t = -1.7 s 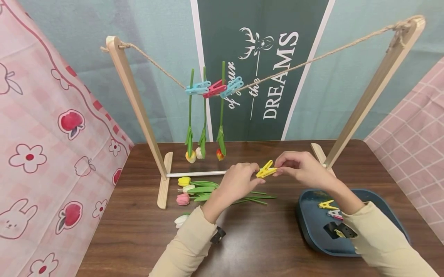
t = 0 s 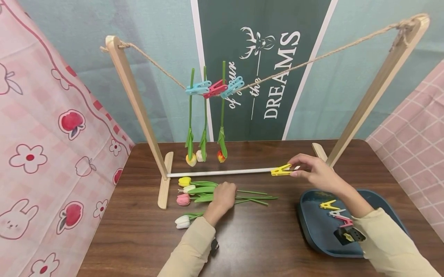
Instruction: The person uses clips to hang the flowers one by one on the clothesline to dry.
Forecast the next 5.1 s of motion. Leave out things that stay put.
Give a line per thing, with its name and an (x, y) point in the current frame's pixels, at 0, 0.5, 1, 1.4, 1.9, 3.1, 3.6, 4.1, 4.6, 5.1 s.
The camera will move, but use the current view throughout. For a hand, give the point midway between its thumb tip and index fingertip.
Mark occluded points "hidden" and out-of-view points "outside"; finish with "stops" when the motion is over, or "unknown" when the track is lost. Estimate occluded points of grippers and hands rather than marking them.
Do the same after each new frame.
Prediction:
yellow clothespin: (281, 171) (288, 168) (290, 170) (286, 171) (285, 151) (255, 78) (248, 89) (250, 88) stops
pink tulip: (228, 197) (226, 184) (231, 149) (232, 127) (235, 117) (236, 115) (236, 119) (237, 117) (237, 113) (237, 113)
left hand: (235, 196) (227, 185) (224, 158) (231, 137) (238, 125) (238, 127) (239, 129) (238, 129) (237, 132) (237, 136)
right hand: (296, 172) (303, 170) (304, 173) (301, 173) (299, 150) (274, 68) (265, 76) (263, 79) (283, 87) (302, 122)

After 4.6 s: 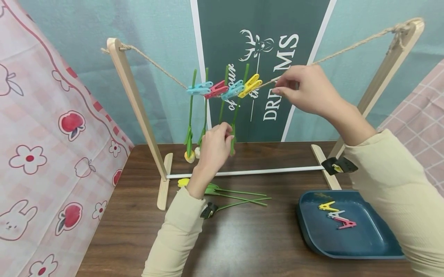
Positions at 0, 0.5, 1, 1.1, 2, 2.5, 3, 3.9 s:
grey clothespin: (336, 215) (336, 215) (336, 215) (336, 215) (336, 215) (340, 217) (325, 196) (273, 175)
left hand: (236, 133) (237, 137) (237, 139) (236, 139) (236, 140) (235, 141) (238, 146) (270, 180)
right hand: (282, 88) (301, 123) (315, 166) (320, 172) (352, 210) (355, 210) (338, 186) (284, 167)

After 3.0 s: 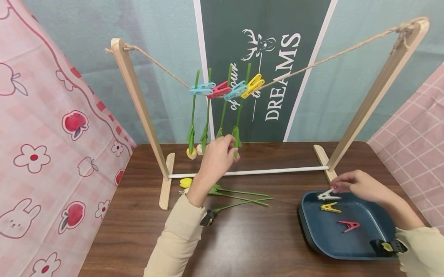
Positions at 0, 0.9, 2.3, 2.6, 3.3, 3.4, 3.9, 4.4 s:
grey clothespin: (328, 195) (276, 174) (287, 168) (292, 168) (297, 168) (299, 167) (305, 164) (304, 164)
pale blue-white tulip: (228, 206) (228, 206) (228, 206) (228, 204) (228, 199) (228, 194) (249, 148) (253, 114)
left hand: (240, 145) (272, 179) (227, 202) unknown
right hand: (341, 186) (287, 167) (301, 170) (307, 169) (313, 169) (315, 168) (322, 166) (320, 165)

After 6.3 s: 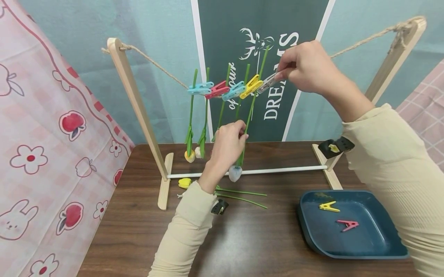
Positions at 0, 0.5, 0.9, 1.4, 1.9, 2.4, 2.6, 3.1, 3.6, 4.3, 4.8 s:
red clothespin: (348, 225) (348, 225) (348, 225) (348, 225) (348, 225) (348, 225) (348, 225) (347, 224) (345, 211) (311, 179) (271, 174)
left hand: (252, 132) (256, 133) (253, 132) (250, 134) (249, 140) (248, 143) (248, 145) (247, 147) (248, 152) (261, 169) (270, 178)
right hand: (285, 71) (283, 76) (287, 74) (310, 86) (322, 128) (337, 190) (347, 206) (347, 218) (350, 210) (322, 176) (287, 169)

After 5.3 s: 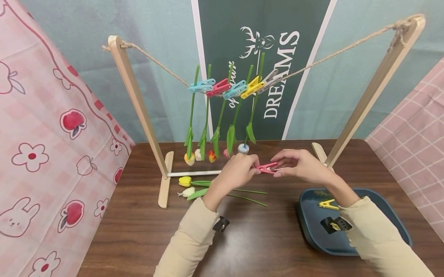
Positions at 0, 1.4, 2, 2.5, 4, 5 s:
red clothespin: (268, 168) (297, 161) (306, 163) (308, 162) (312, 99) (297, 71)
cream tulip: (229, 195) (226, 194) (228, 187) (247, 144) (268, 107) (267, 107)
left hand: (264, 172) (226, 193) (227, 187) (243, 153) (267, 119) (268, 120)
right hand: (279, 170) (311, 163) (321, 164) (324, 164) (333, 96) (317, 59)

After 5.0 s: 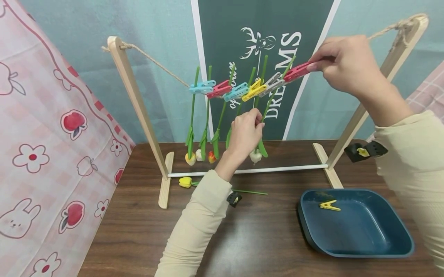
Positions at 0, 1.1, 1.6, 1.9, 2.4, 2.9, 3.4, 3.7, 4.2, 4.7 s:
red clothespin: (298, 72) (290, 81) (292, 80) stops
yellow clothespin: (330, 205) (330, 205) (330, 205) (330, 205) (330, 205) (330, 205) (331, 205) (331, 205) (327, 188) (284, 170)
left hand: (268, 121) (270, 125) (267, 123) (263, 126) (258, 132) (255, 138) (254, 144) (252, 147) (262, 162) (280, 177)
right hand: (319, 61) (308, 71) (315, 71) (327, 88) (331, 154) (345, 202) (347, 209) (346, 209) (341, 188) (300, 172)

